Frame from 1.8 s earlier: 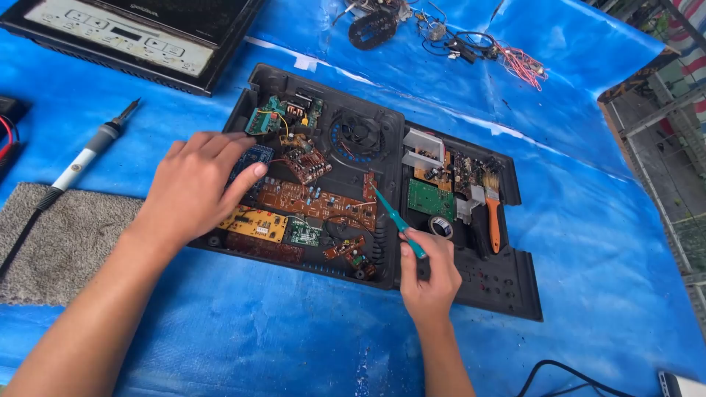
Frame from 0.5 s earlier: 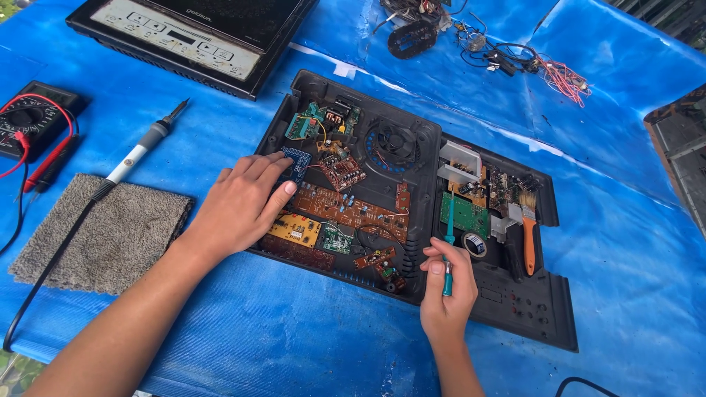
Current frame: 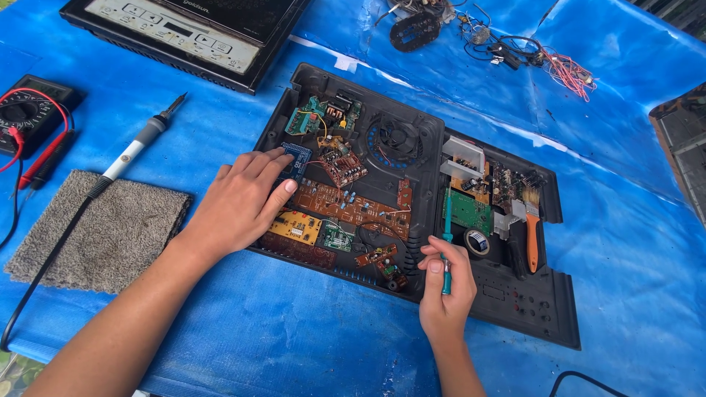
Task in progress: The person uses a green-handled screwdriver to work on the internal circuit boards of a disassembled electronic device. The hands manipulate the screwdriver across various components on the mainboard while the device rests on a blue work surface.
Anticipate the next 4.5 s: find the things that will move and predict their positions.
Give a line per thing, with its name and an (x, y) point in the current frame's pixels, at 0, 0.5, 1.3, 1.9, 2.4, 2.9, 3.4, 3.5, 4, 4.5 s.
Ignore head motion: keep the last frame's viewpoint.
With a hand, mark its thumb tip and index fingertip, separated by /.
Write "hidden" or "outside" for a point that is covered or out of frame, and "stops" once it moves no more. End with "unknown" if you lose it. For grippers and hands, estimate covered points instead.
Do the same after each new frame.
green-handled screwdriver: (448, 237) (447, 240) (443, 239) (439, 239) (437, 240) (439, 240) (441, 242) (439, 242) (437, 247) (443, 249)
right hand: (436, 262)/(430, 240) (436, 263)/(429, 242) (432, 264)/(425, 243) (430, 263)/(422, 243) (427, 265)/(419, 243) (428, 265)/(420, 243) (429, 266)/(422, 246) (426, 267)/(420, 247) (429, 271)/(419, 252) (435, 273)/(426, 253)

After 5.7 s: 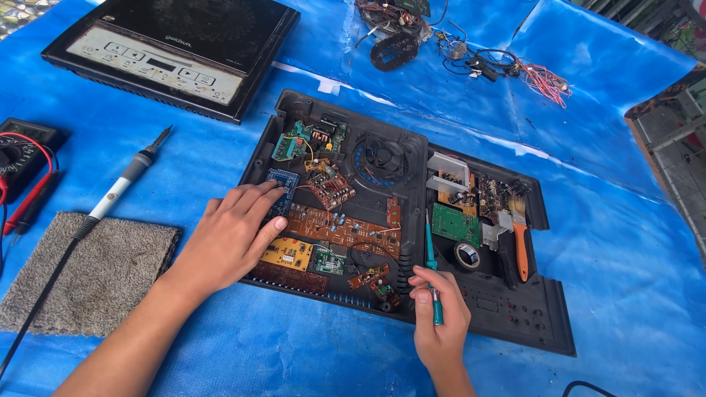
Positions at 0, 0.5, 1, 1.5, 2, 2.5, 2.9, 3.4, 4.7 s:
green-handled screwdriver: (431, 265) (436, 266) (444, 267) (439, 267) (436, 266) (415, 288) (405, 279) stops
right hand: (424, 292)/(413, 272) (427, 293)/(418, 272) (435, 292)/(424, 271) (430, 293)/(420, 272) (418, 299)/(421, 271) (426, 310)/(415, 278) (402, 290)/(406, 278) (406, 287)/(408, 276) (408, 290)/(409, 276)

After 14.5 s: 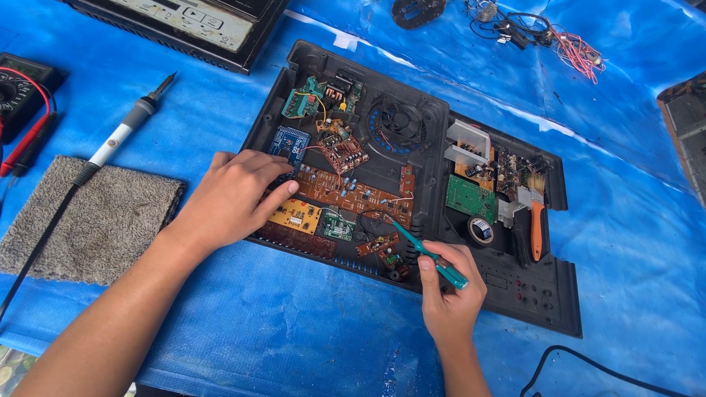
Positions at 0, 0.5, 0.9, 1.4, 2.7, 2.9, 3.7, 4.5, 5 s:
left hand: (294, 188)/(289, 173) (294, 188)/(289, 174) (294, 188)/(292, 160) (294, 189)/(294, 151) (295, 188)/(292, 171) (294, 188)/(292, 173) (295, 189)/(294, 178) stops

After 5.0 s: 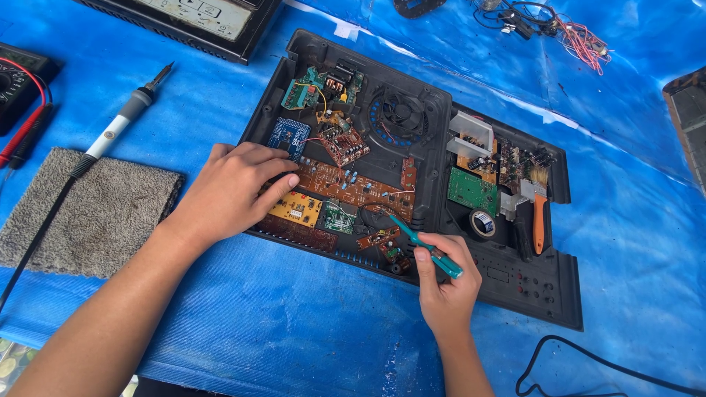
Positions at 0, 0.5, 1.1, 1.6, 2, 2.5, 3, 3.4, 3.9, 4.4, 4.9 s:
green-handled screwdriver: (420, 243) (424, 243) (422, 242) (427, 243) (422, 243) (432, 245) (418, 241) (361, 251) (357, 254) (402, 244) (404, 250)
right hand: (420, 249)/(418, 237) (426, 251)/(425, 239) (424, 248)/(421, 240) (429, 251)/(428, 239) (426, 250)/(423, 241) (433, 251)/(432, 240) (421, 247)/(420, 238) (355, 267)/(356, 252) (351, 270)/(355, 254) (396, 253)/(398, 243) (395, 261)/(401, 250)

